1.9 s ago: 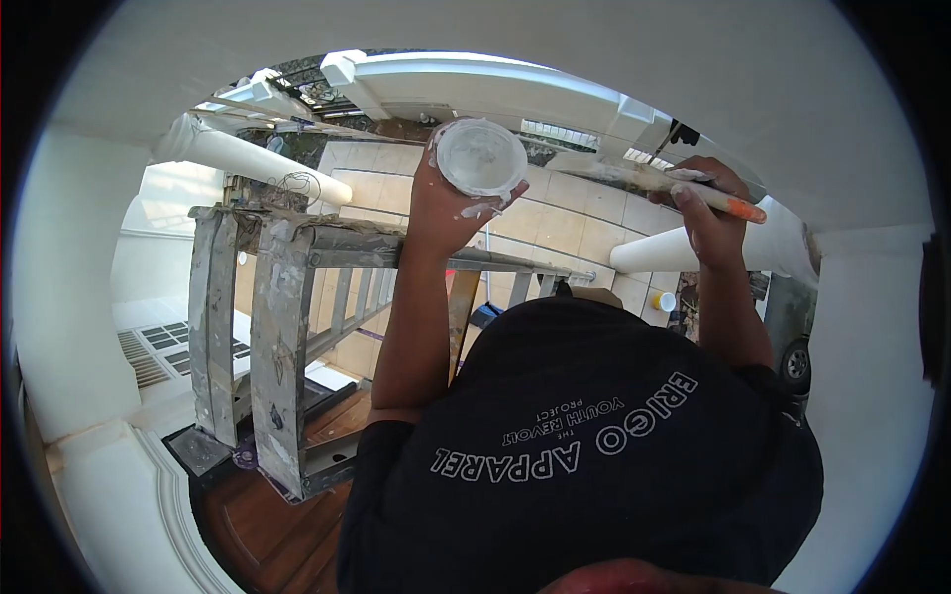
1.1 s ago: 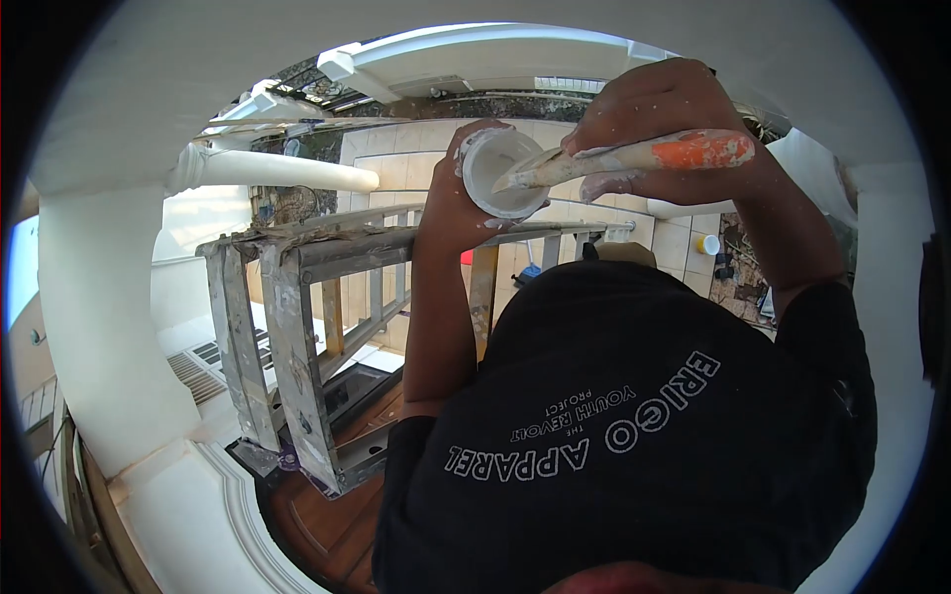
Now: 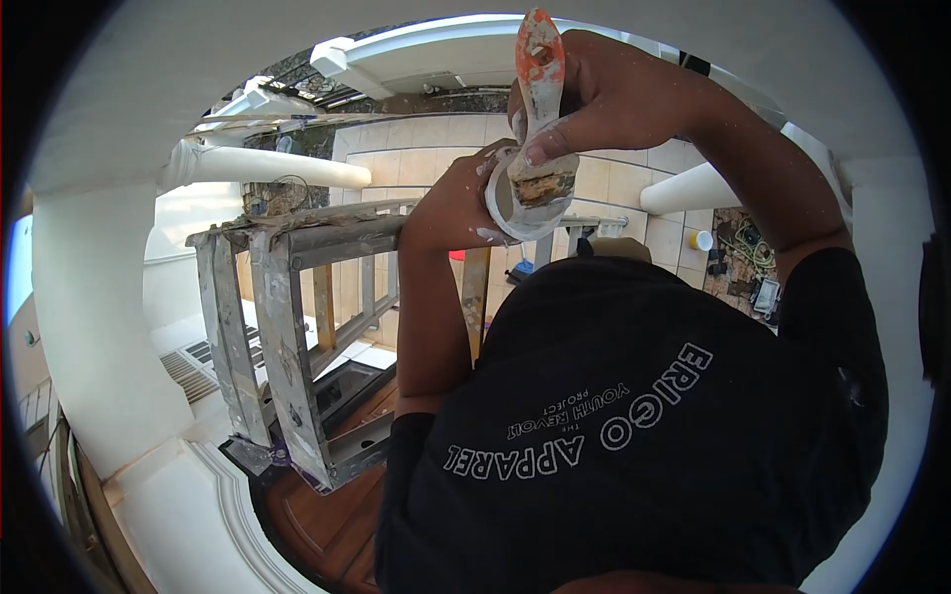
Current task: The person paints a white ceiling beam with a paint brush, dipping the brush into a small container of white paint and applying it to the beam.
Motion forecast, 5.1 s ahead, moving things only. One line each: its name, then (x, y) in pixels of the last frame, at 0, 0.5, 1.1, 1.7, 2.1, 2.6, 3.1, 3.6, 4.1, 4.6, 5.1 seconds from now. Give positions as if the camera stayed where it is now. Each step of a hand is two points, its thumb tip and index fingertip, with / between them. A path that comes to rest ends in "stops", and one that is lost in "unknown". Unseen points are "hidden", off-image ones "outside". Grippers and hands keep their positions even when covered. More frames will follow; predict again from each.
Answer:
small white paint cup: (528, 199) (517, 173) (516, 154) (522, 155) (523, 155) (521, 158) (522, 158) (524, 165) stops
paint brush with orange-tipped handle: (541, 119) (573, 57) hidden hidden hidden hidden hidden hidden hidden hidden hidden
left hand: (523, 247)/(527, 164) (521, 213)/(516, 137) (533, 195)/(515, 117) (537, 199)/(520, 122) (537, 201)/(522, 120) (535, 208)/(522, 129) (536, 206)/(523, 127) (536, 213)/(525, 137) stops
right hand: (531, 173)/(516, 124) (594, 30)/(588, 39) unknown

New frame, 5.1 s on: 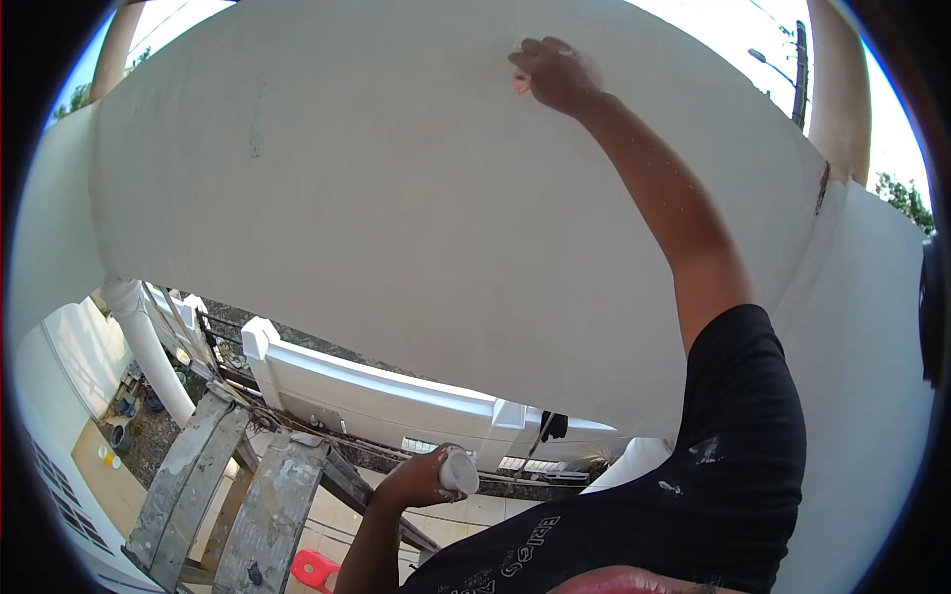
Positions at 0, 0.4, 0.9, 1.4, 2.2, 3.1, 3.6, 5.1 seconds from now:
small white paint cup: (458, 472) (460, 471) (458, 472) (433, 430) (420, 441) (427, 453) (424, 447) (414, 436)
paint brush with orange-tipped handle: (522, 67) (522, 87) (474, 328) (515, 391) (492, 421) (518, 425) (466, 433) (474, 440)
left hand: (462, 500)/(460, 456) (463, 501)/(462, 456) (463, 501)/(459, 456) (460, 446)/(424, 414) (445, 456)/(412, 420) (453, 468)/(419, 424) (449, 462)/(420, 419) (428, 450)/(401, 415)
right hand: (531, 68)/(525, 67) (522, 93)/(522, 85) (480, 337)/(475, 333) (520, 392)/(517, 375) (507, 409)/(500, 412) (532, 420)/(527, 405) (462, 447)/(460, 428) (486, 425)/(479, 428)

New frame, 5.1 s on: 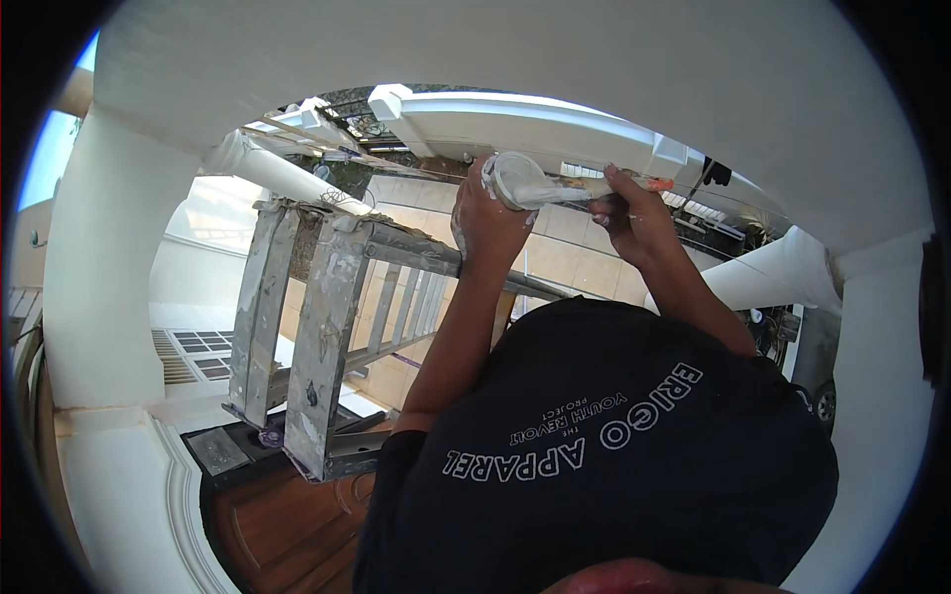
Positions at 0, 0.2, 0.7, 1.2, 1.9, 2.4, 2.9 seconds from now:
paint brush with orange-tipped handle: (591, 187) (587, 182) outside outside outside outside outside
right hand: (606, 168)/(601, 171) (613, 161)/(605, 175) outside/(665, 3) unknown

